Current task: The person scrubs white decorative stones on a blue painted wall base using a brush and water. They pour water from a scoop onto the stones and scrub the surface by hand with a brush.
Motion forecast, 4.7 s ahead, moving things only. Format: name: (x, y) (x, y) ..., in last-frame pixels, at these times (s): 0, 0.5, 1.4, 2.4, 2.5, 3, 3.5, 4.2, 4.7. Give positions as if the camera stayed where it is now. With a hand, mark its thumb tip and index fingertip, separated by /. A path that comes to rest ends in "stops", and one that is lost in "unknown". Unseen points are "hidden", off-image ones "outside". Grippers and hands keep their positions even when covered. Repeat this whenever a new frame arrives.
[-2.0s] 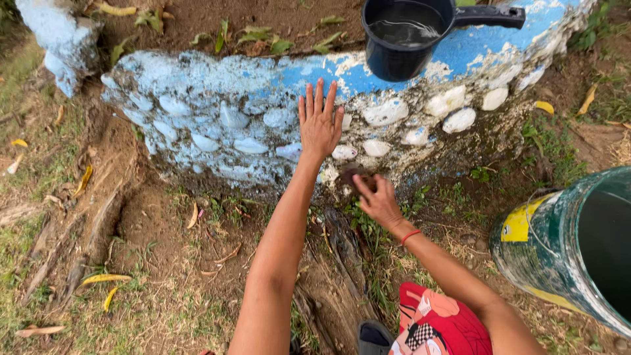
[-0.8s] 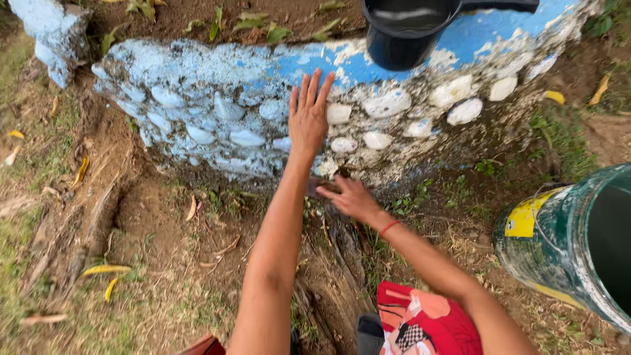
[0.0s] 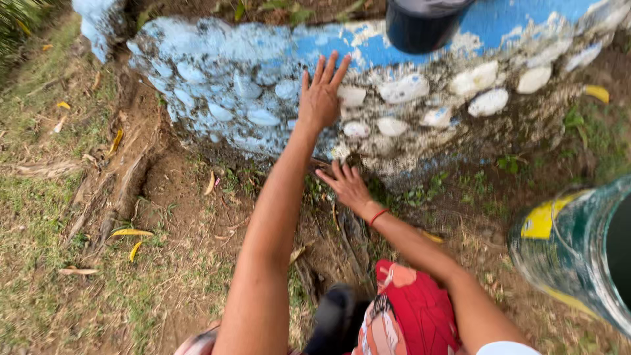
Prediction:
brown scrub brush: (323, 168) (335, 185) (322, 173) (374, 186) (375, 184) (345, 184) (325, 177) (362, 177) (359, 177)
left hand: (331, 95)/(347, 54) (345, 120)/(337, 59) (342, 117)/(335, 63) (362, 116)/(349, 66) (362, 117)/(349, 67) (361, 113)/(345, 63) stops
right hand: (344, 184)/(318, 173) (353, 194)/(333, 182) (340, 187)/(315, 175) (381, 197)/(369, 187) (385, 198)/(374, 186) (360, 197)/(342, 184) (332, 188)/(317, 178) (376, 190)/(357, 184) (374, 189)/(356, 184)

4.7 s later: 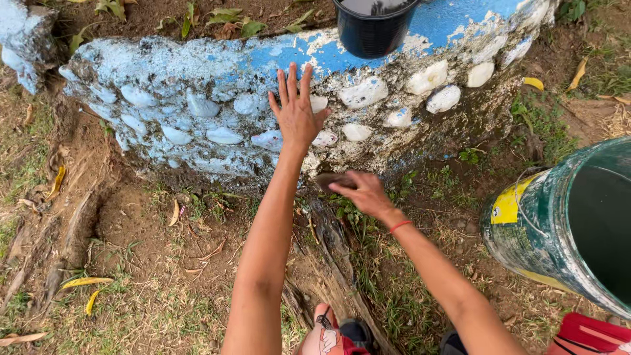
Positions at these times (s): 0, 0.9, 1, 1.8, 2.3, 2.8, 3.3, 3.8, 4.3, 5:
brown scrub brush: (336, 182) (370, 169) (371, 170) (376, 174) (371, 166) (385, 179) (402, 170) (394, 171) (340, 176) (363, 152)
left hand: (329, 116)/(307, 68) (328, 116)/(305, 69) (328, 114)/(304, 67) outside/(390, 3) (359, 12)/(340, 39) (333, 81)/(312, 54) (342, 85)/(311, 52) stops
right hand: (353, 192)/(334, 189) (381, 183)/(364, 173) (380, 186)/(365, 176) (383, 193)/(374, 175) (377, 180)/(362, 169) (368, 195)/(364, 180) (385, 189)/(392, 171) (387, 173)/(409, 167) (345, 166)/(372, 165) (367, 148)/(395, 141)

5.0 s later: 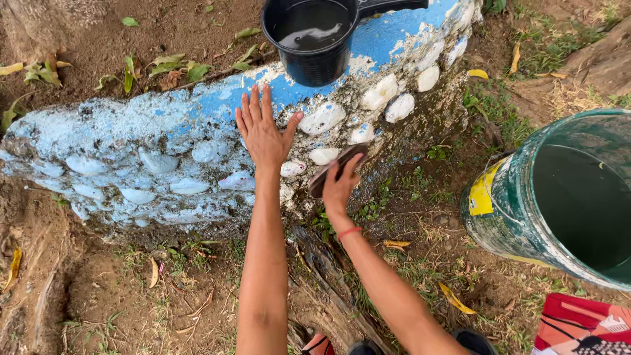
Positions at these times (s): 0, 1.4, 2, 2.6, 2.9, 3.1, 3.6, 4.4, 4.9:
brown scrub brush: (337, 170) (368, 165) (380, 154) (343, 189) (384, 160) (347, 187) (327, 198) (304, 194) (311, 213)
right hand: (340, 165)/(366, 153) (360, 164)/(386, 149) (380, 153)/(403, 146) (354, 180)/(376, 168) (379, 152)/(404, 140) (348, 183)/(371, 170) (321, 213)/(333, 190) (319, 213)/(305, 197) (320, 228)/(304, 214)

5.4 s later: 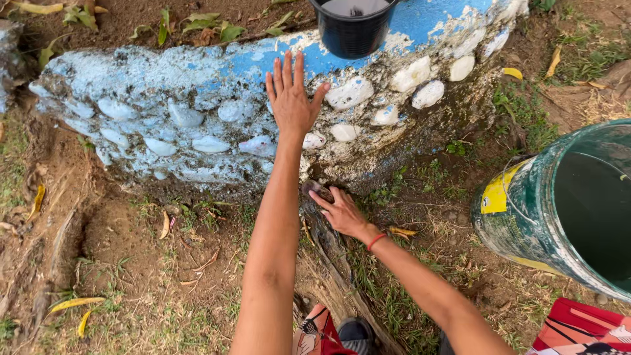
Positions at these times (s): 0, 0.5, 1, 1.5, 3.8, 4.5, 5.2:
brown scrub brush: (317, 192) (344, 187) (306, 190) hidden (325, 135) (342, 164) (325, 181)
left hand: (328, 85)/(295, 55) (326, 84)/(295, 56) (324, 85)/(295, 55) (325, 82)/(296, 53) (324, 117)/(324, 105) (281, 124)/(278, 113) (271, 142)/(262, 119)
right hand: (333, 208)/(319, 191) (357, 201)/(336, 195) (314, 200)/(293, 198) (312, 201)/(303, 197) unknown

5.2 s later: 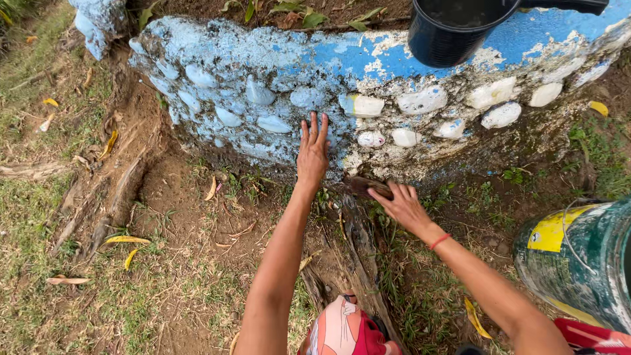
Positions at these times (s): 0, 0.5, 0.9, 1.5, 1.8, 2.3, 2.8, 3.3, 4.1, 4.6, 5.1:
brown scrub brush: (369, 187) (368, 190) (343, 187) (360, 192) (363, 185) (389, 173) (376, 167) (372, 188) (396, 195) (419, 208) (435, 198)
left hand: (326, 140)/(323, 116) (328, 140)/(326, 116) (326, 137)/(322, 114) (326, 137)/(320, 115) (327, 141)/(319, 118) (327, 142)/(321, 118) (331, 144)/(321, 119) (332, 145)/(322, 118) (333, 148)/(322, 119) (339, 152)/(321, 124) (387, 178)/(377, 141)
right hand: (382, 202)/(361, 189) (385, 205)/(361, 193) (367, 198)/(346, 189) (369, 196)/(359, 186) (383, 195)/(361, 190) (394, 192)/(384, 177) (378, 191)/(372, 172) (372, 193)/(370, 174) (391, 208)/(389, 189) (394, 217)/(402, 199) (413, 215)/(425, 197)

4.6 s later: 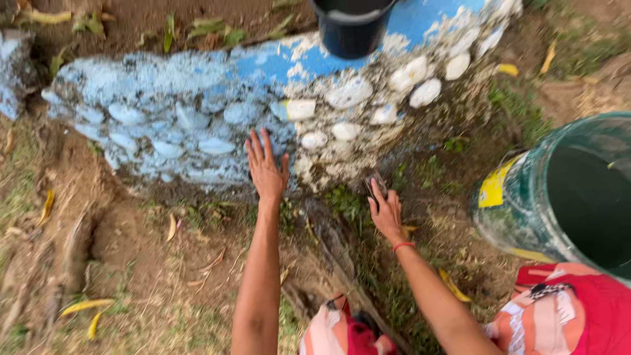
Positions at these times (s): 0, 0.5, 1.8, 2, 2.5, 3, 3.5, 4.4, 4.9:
brown scrub brush: (376, 186) (387, 173) (361, 168) (388, 148) (401, 147) (392, 166) (400, 161) (361, 149) (381, 150)
left hand: (286, 151)/(261, 128) (338, 165)/(318, 132) (336, 152)/(321, 129) (334, 151)/(323, 129) (327, 153)/(322, 131) (370, 15)/(364, 16) outside (369, 106)/(378, 87) (371, 107)/(384, 87)
right hand: (356, 201)/(358, 182) (372, 194)/(378, 175) (365, 158)/(386, 149) (389, 144)/(409, 141) (395, 140)/(407, 133) (396, 157)/(410, 148) (407, 148)/(421, 149) (376, 135)/(398, 128) (391, 138)/(411, 130)

